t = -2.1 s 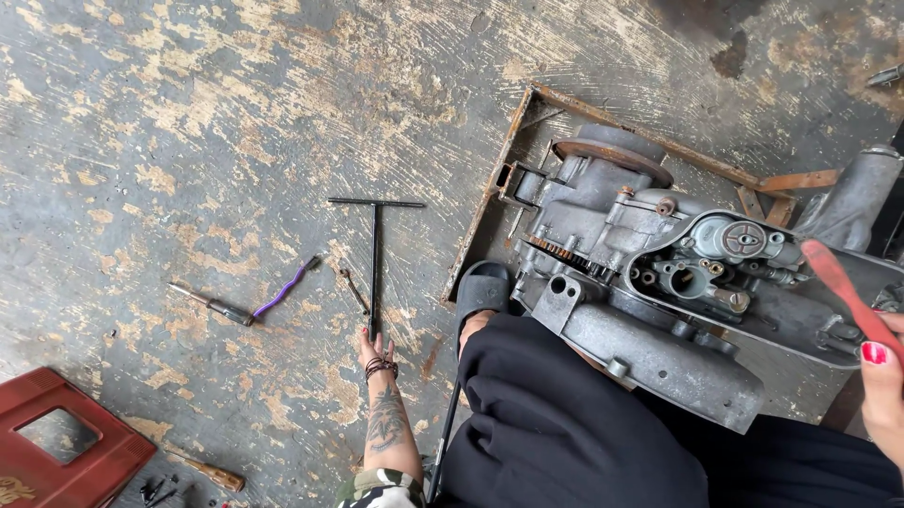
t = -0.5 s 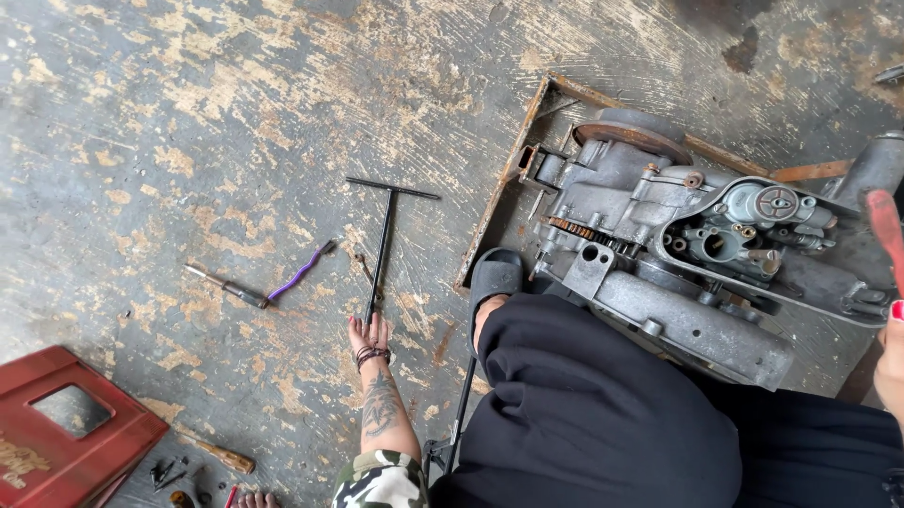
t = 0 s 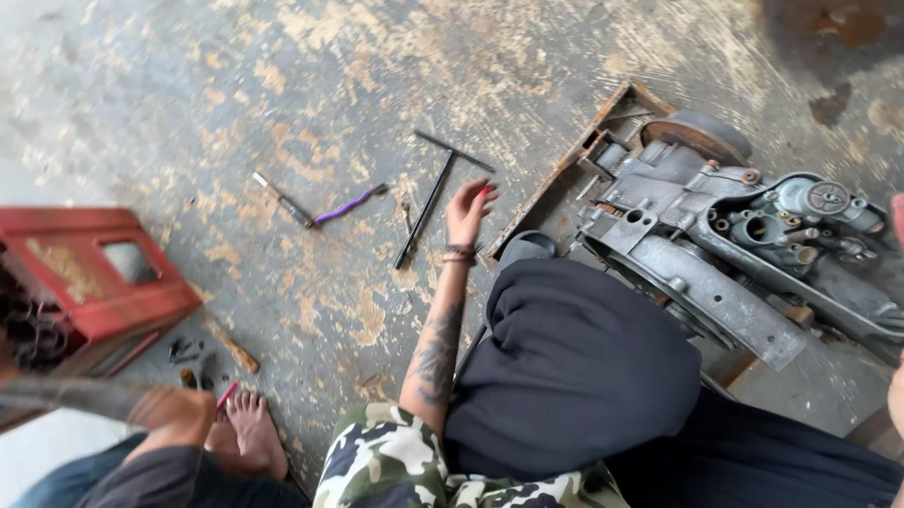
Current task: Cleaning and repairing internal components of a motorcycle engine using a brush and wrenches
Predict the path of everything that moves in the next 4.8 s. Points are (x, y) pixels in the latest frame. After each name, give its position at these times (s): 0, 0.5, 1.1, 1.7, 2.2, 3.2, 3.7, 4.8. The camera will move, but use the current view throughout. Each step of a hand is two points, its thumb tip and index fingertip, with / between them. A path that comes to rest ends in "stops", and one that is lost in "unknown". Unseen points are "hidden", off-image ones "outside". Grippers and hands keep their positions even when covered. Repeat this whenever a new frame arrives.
black T-handle socket wrench: (428, 202) (428, 202) (428, 202) (428, 202) (448, 189) (438, 191) (435, 194) outside
red-handled wire brush: hidden outside outside outside outside (886, 446) (883, 433) outside
left hand: (483, 193)/(485, 179) (786, 104)/(837, 58) (715, 207)/(724, 216) (563, 95)/(579, 71) (444, 219)/(430, 211) (439, 199)/(429, 198) (431, 197)/(429, 194) outside

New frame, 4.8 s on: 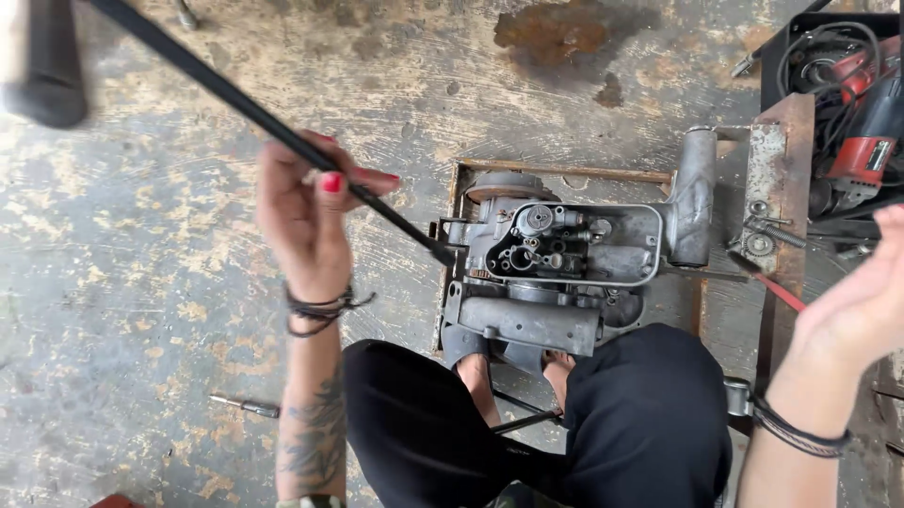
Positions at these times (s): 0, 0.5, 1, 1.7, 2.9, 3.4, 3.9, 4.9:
black T-handle socket wrench: (247, 110) (389, 216) (342, 196) (379, 209) (352, 224) (349, 231) (353, 215) (182, 233)
red-handled wire brush: (777, 289) (758, 292) stops
left hand: (330, 172)/(336, 157) (423, 223)/(422, 208) (407, 231)/(399, 219) (435, 241)/(415, 232) (437, 254)/(420, 258) (439, 245)/(398, 252) (427, 250)/(429, 247) (259, 234)/(260, 211)
right hand: (900, 241)/(885, 222) (831, 245)/(845, 231) (565, 239)/(560, 241) (456, 266)/(434, 228) (359, 247)/(350, 236) (365, 253)/(344, 246) (468, 192)/(461, 175) (505, 251)/(517, 268)

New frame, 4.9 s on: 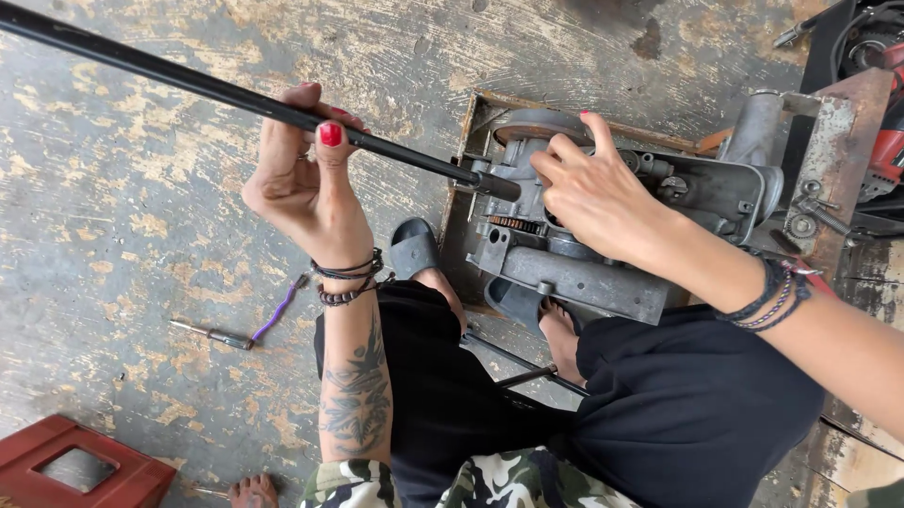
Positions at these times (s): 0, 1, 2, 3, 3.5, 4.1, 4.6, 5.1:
black T-handle socket wrench: (233, 96) (274, 100) (246, 90) (213, 112) (307, 211) (354, 281) (358, 271) (353, 241)
left hand: (326, 123)/(320, 91) (339, 135)/(339, 114) (345, 131)/(341, 110) (273, 122)/(257, 95) (322, 229)/(319, 222) (363, 281)/(358, 278) (390, 258)/(382, 266) (396, 283)/(405, 283)
right hand: (571, 195)/(583, 216) (581, 204)/(578, 213) (570, 228)/(568, 214) (568, 228)/(569, 207) (574, 199)/(582, 217) (583, 206)/(577, 199) (578, 206)/(567, 211) (594, 177)/(590, 154)

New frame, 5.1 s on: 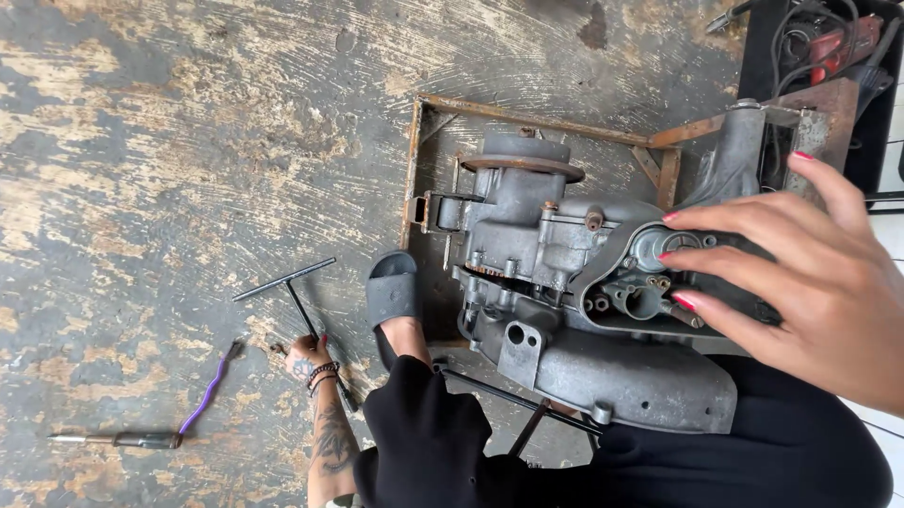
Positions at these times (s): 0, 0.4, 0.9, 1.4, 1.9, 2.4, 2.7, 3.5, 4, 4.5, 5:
left hand: (399, 413)/(403, 399) (364, 336)/(354, 340) (384, 265)/(376, 261) (603, 317)/(597, 298) (582, 302)/(566, 292) (567, 298)/(572, 264) (564, 308)/(556, 297) (565, 304)/(546, 311) (564, 304)/(554, 304) (566, 305)/(557, 307) (568, 309)/(559, 311)
right hand: (679, 297)/(669, 265) (716, 296)/(705, 267) (830, 306)/(821, 279) outside/(895, 366) outside (669, 322)/(672, 309) (607, 297)/(613, 307) (600, 311)/(617, 299) (606, 309)/(596, 294) (607, 306)/(597, 285) (609, 311)/(602, 287)

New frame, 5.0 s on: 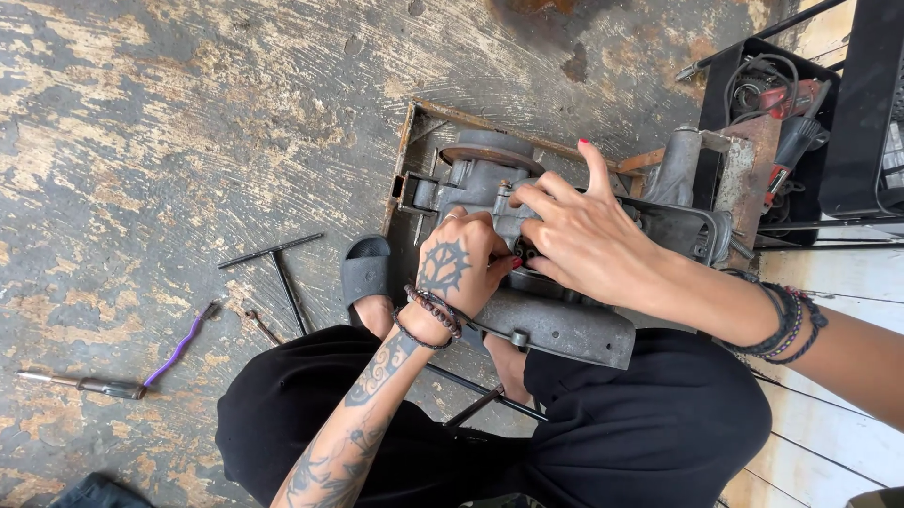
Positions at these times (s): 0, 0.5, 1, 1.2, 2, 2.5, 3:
right hand: (541, 258)/(536, 237) (536, 257)/(534, 239) (538, 252)/(541, 241) (537, 244)/(544, 252) (535, 253)/(546, 249) (534, 248)/(550, 252) (534, 245)/(555, 253)

